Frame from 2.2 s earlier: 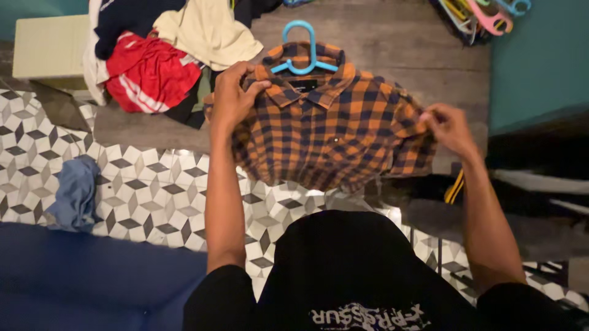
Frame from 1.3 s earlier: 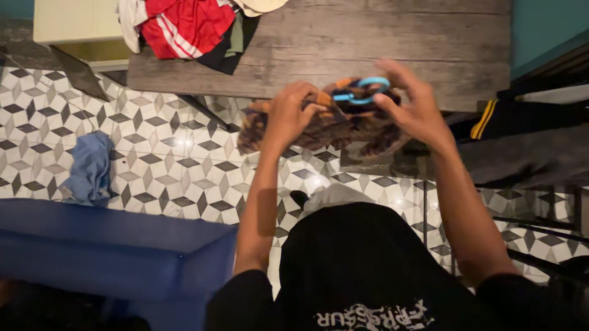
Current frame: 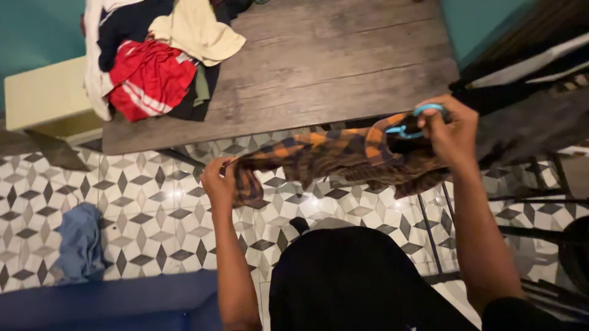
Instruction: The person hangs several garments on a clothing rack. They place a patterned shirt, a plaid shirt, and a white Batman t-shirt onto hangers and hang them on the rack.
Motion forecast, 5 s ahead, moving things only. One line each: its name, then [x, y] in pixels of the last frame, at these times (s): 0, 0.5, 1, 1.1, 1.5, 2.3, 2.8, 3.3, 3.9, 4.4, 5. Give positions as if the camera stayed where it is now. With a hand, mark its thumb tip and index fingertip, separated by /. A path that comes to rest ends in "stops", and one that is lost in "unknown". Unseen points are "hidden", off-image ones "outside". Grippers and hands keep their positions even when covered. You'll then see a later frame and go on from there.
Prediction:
orange plaid shirt: [345, 158] [383, 172] [430, 192] [432, 194] [444, 209] outside outside outside outside outside outside
light blue hanger: [414, 124] [403, 147] [429, 177] [428, 176] [435, 191] [575, 192] [573, 188] [575, 196] outside outside outside
left hand: [233, 161]/[233, 157] [325, 165]/[316, 143] [376, 170]/[381, 165] [377, 170]/[381, 166] [398, 176]/[404, 173] [531, 186]/[535, 184] [551, 183]/[553, 180] [565, 193]/[565, 189] [575, 205]/[575, 202] outside outside
right hand: [426, 105]/[421, 109] [417, 142]/[411, 137] [462, 188]/[478, 158] [472, 203]/[485, 177] [485, 236]/[491, 229] outside outside outside outside outside outside

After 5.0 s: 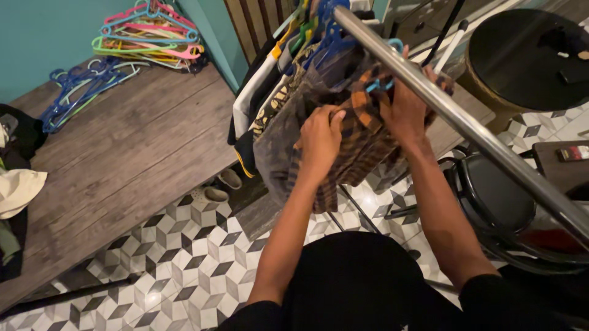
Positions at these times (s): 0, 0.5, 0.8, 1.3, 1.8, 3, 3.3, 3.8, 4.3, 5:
orange plaid shirt: [364, 138] [350, 129] [340, 131] [321, 132] [321, 137] [322, 161] [303, 177] [276, 189] [276, 189] hidden
light blue hanger: [382, 81] [378, 38] [349, 44] [339, 56] [339, 56] hidden hidden hidden hidden hidden
left hand: [342, 112]/[338, 109] [326, 107]/[320, 93] [303, 123]/[294, 110] [275, 132]/[261, 127] [257, 189]/[252, 185] [271, 255]/[266, 249] [240, 277]/[238, 276] [174, 315]/[165, 310] [159, 294]/[153, 291] [128, 237]/[98, 235]
right hand: [377, 92]/[401, 52] [372, 48]/[402, 6] [344, 67]/[371, 21] [366, 57]/[384, 28] [384, 94]/[400, 84] [283, 239]/[279, 231] [268, 235]/[275, 231] [198, 274]/[192, 258] [154, 251]/[147, 239] [139, 215]/[128, 204]

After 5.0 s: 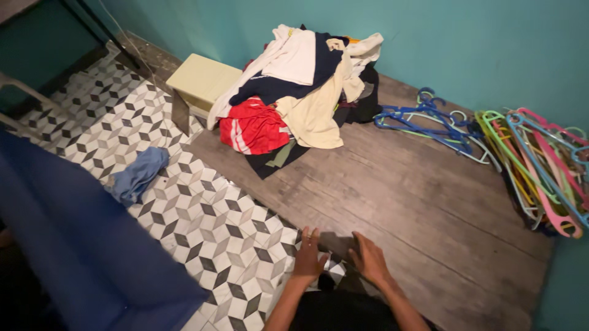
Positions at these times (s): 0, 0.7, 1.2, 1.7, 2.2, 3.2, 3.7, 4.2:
white Batman t-shirt: [283, 60] [283, 60] [283, 60] [283, 60] [285, 66] [276, 123] [275, 139] [284, 172]
left hand: [328, 256]/[317, 228] [328, 238]/[324, 224] [314, 208]/[314, 198] [296, 128]/[296, 130] [264, 75]/[263, 74] [303, 171]/[303, 171] [280, 143]/[278, 123] [318, 214]/[321, 203]
right hand: [351, 250]/[355, 233] [338, 241]/[339, 225] [322, 207]/[327, 192] [314, 177]/[321, 163] [320, 179]/[329, 169] [299, 138]/[305, 132] [295, 192]/[296, 186] [314, 219]/[325, 187]

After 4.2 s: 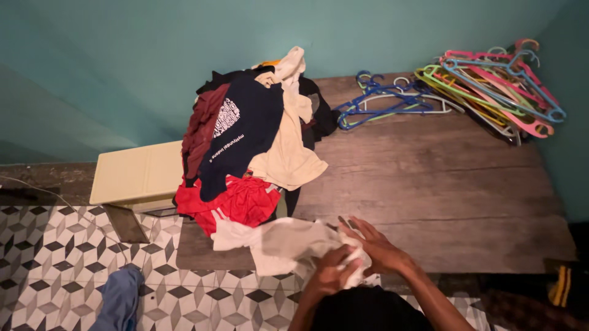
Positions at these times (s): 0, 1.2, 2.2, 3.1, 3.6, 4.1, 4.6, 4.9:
white Batman t-shirt: [299, 244] [455, 274] [556, 282] [472, 303] outside outside outside [494, 296]
left hand: [358, 264]/[353, 249] [310, 222]/[305, 224] [385, 270]/[383, 255] [326, 266]/[321, 257] [350, 313]/[347, 299] [336, 314]/[331, 303] [320, 282]/[317, 281] [328, 263]/[326, 257]
right hand: [358, 270]/[345, 229] outside outside outside outside outside outside outside

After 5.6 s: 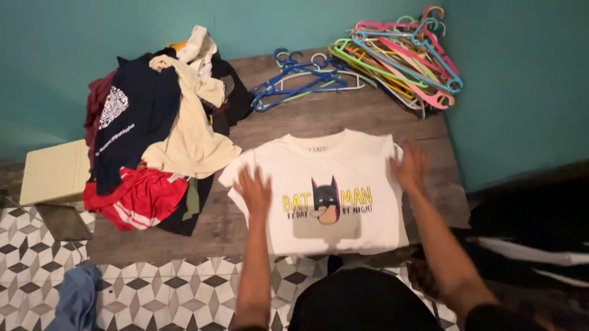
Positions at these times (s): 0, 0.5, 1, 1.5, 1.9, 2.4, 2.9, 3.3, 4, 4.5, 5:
dark blue hanger: [296, 83] [296, 83] [296, 83] [296, 83] [296, 83] [296, 83] [292, 84] [279, 74] [341, 111] [312, 178] [309, 166]
left hand: [269, 179]/[257, 167] [258, 229]/[244, 221] [267, 201]/[260, 190] [228, 194]/[221, 192] [206, 198]/[194, 203] [219, 191]/[213, 196] [208, 197]/[200, 205] [217, 195]/[208, 197] [314, 187]/[305, 169] [243, 200]/[239, 191] [286, 180]/[276, 161]
right hand: [389, 157]/[402, 142] [428, 173]/[435, 172] [369, 200]/[381, 186] [366, 196]/[380, 179] [363, 180]/[378, 165] [336, 150]/[350, 137] [290, 116]/[294, 105] [283, 97]/[285, 91] [378, 120]/[372, 127] [349, 198]/[342, 204] [346, 177]/[361, 156]

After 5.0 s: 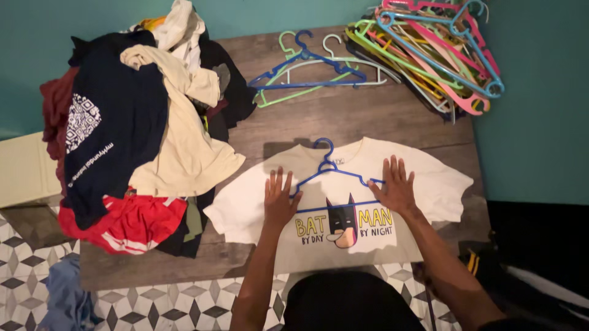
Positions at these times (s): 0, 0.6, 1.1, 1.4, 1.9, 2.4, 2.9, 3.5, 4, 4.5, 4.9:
white Batman t-shirt: [341, 207] [342, 187] [338, 188] [339, 192] [338, 184] [336, 186] [338, 186] [337, 185] [334, 175] [331, 183] [342, 182]
dark blue hanger: [333, 184] [333, 142] [331, 148] stops
left hand: [302, 192]/[290, 171] [305, 159]/[292, 130] [274, 229]/[272, 219] [264, 254]/[262, 240] [277, 273]/[264, 274] [258, 273]/[255, 271] [258, 269]/[259, 267] [257, 261]/[260, 263] [268, 266]/[263, 266] [264, 268]/[254, 268] [252, 240]/[231, 233]
right hand: [369, 185]/[387, 159] [371, 145]/[387, 121] [374, 209]/[386, 188] [409, 235]/[414, 216] [417, 260]/[430, 257] [423, 257]/[425, 256] [426, 253]/[428, 255] [426, 253]/[422, 262] [419, 254]/[419, 254] [408, 267]/[413, 262] [416, 202]/[419, 198]

